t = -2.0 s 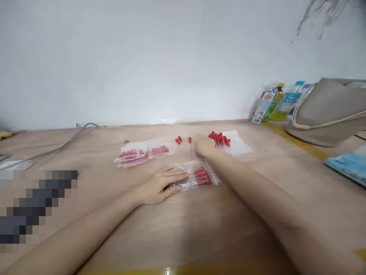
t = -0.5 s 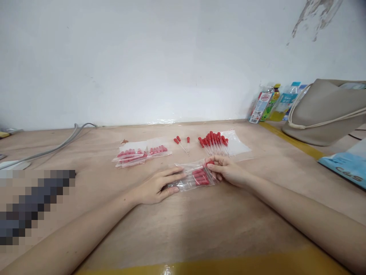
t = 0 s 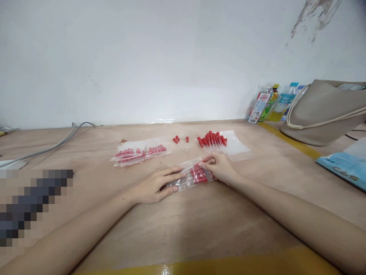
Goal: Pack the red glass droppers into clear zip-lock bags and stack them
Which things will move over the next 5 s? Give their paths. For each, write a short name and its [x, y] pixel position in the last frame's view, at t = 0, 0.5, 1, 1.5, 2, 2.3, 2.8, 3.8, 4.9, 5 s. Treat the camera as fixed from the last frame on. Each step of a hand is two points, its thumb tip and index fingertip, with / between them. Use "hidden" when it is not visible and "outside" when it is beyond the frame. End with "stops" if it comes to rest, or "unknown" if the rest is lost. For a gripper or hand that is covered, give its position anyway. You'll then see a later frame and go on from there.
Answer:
clear zip-lock bag: [192, 174] [191, 174] [194, 168] [177, 174] [151, 147] [152, 148] [149, 149] stops
clear zip-lock bag: hidden hidden hidden hidden [234, 143] [234, 143] [233, 146] [180, 173] [178, 184] [178, 184]
left hand: [175, 189]/[187, 174] [176, 189]/[187, 175] [175, 181]/[181, 165] [169, 179]/[182, 171] [152, 146]/[159, 146] [154, 157]/[160, 148] [154, 160]/[158, 149] [168, 170]/[172, 153] [176, 195]/[186, 186] [178, 196]/[186, 186]
right hand: [198, 164]/[203, 162] [202, 159]/[204, 160] [204, 160]/[202, 160] [209, 155]/[210, 165] [232, 146]/[235, 144] [231, 147]/[236, 146] [239, 140]/[240, 138] [196, 193]/[188, 175] unknown

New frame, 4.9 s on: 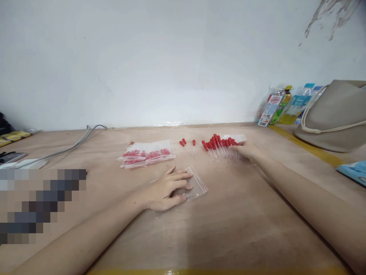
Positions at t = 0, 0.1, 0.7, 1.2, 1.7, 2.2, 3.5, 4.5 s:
clear zip-lock bag: [184, 187] [184, 187] [185, 187] [183, 189] [185, 190] [190, 190] [192, 181] [199, 171]
red-bulb glass dropper: hidden hidden hidden [216, 154] [217, 168] [204, 187] [199, 186] [199, 182]
left hand: [183, 198]/[193, 189] [184, 199]/[193, 189] [185, 201]/[193, 189] [181, 204]/[199, 188] [184, 208]/[203, 190] [194, 203]/[206, 179] [189, 191]/[195, 177] [182, 182]/[190, 173]

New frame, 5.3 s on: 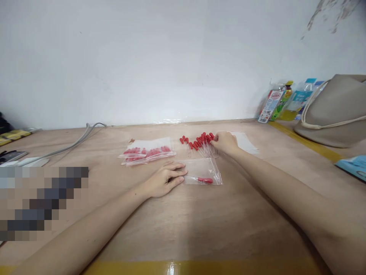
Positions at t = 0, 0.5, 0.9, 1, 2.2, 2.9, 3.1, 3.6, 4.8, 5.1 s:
red-bulb glass dropper: [216, 142] [225, 147] [223, 157] [215, 162] [198, 175] stops
red-bulb glass dropper: hidden hidden hidden hidden [205, 141] [228, 150] [215, 160] [199, 172] stops
red-bulb glass dropper: hidden hidden hidden hidden hidden hidden hidden hidden [221, 133] [232, 150]
right hand: [213, 141]/[214, 143] [222, 142]/[229, 136] [224, 152]/[226, 153] [219, 161]/[220, 160] [200, 139]/[204, 138] [228, 145]/[232, 141] [220, 155]/[223, 152] [211, 170]/[208, 172] [228, 122]/[229, 123] [238, 141]/[242, 139]

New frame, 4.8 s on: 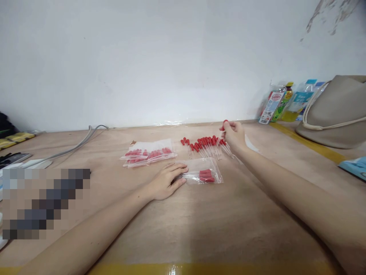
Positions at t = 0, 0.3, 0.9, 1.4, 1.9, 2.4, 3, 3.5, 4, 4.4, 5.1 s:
clear zip-lock bag: [200, 171] [199, 171] [198, 171] [198, 171] [199, 174] [199, 175] [199, 175] [198, 175] [199, 177] [200, 149] [170, 149]
red-bulb glass dropper: [221, 134] [233, 151] [202, 168] [198, 171] [198, 171] [198, 171] hidden hidden hidden hidden hidden
red-bulb glass dropper: hidden hidden hidden [221, 144] [216, 141] [227, 153] [202, 167] [198, 169] hidden hidden hidden
left hand: [185, 179]/[190, 170] [185, 179]/[190, 170] [185, 180]/[189, 166] [185, 181]/[190, 169] [185, 185]/[190, 173] [185, 185]/[191, 171] [185, 185]/[190, 166] [185, 184]/[189, 166] [185, 185]/[190, 170] [174, 164]/[172, 152] [172, 165]/[165, 150]
right hand: [228, 123]/[230, 124] [238, 141]/[242, 140] [212, 167]/[215, 166] [218, 145]/[218, 146] [215, 139]/[216, 142] [224, 152]/[233, 144] [212, 167]/[207, 165] [209, 166]/[211, 167] [208, 169]/[213, 173] [213, 143]/[216, 145] [200, 143]/[200, 145]

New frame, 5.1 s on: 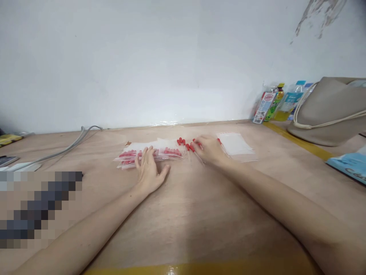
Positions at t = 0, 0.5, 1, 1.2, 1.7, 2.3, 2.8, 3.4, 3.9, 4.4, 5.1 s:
clear zip-lock bag: [236, 144] [233, 143] [199, 172] [204, 207] [189, 192] [192, 186] [191, 185] [191, 182] [193, 182] stops
red-bulb glass dropper: hidden hidden hidden hidden [198, 152] [214, 152] [217, 165] [204, 181] [197, 184] [197, 187] [197, 187]
left hand: [168, 165]/[160, 151] [171, 168]/[168, 155] [169, 164]/[170, 153] [180, 178]/[184, 165] [181, 189]/[192, 181] [188, 195]/[196, 182] [188, 193]/[195, 173] [188, 190]/[194, 172] [186, 196]/[193, 177] [187, 194]/[183, 186] [186, 194]/[190, 185]
right hand: [196, 143]/[196, 145] [230, 144]/[233, 145] [195, 153]/[205, 162] [200, 150]/[210, 157] [196, 151]/[197, 153] [209, 145]/[211, 145] [219, 158]/[223, 154] [215, 182]/[214, 176] [206, 182]/[204, 186] [206, 152]/[206, 152] [205, 142]/[207, 142]

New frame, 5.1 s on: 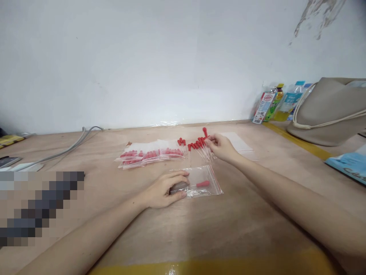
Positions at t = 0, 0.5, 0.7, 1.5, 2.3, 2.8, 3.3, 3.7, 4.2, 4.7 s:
red-bulb glass dropper: [208, 142] [222, 161] [221, 168] [202, 181] [197, 185] stops
red-bulb glass dropper: hidden hidden hidden hidden hidden [205, 145] [225, 153] [213, 170] [198, 180] [197, 182]
left hand: [186, 194]/[190, 185] [187, 194]/[194, 178] [186, 194]/[193, 176] [187, 194]/[193, 175] [186, 189]/[184, 189] [187, 195]/[184, 188] [187, 195]/[192, 175] [187, 195]/[192, 173] [188, 195]/[193, 173] [188, 196]/[195, 178]
right hand: [206, 142]/[208, 142] [220, 159]/[226, 153] [221, 161]/[224, 157] [211, 180]/[206, 179] [205, 143]/[206, 143] [202, 144]/[202, 142] [223, 148]/[230, 137] [220, 163]/[221, 161] [209, 177]/[210, 179] [210, 151]/[209, 152]

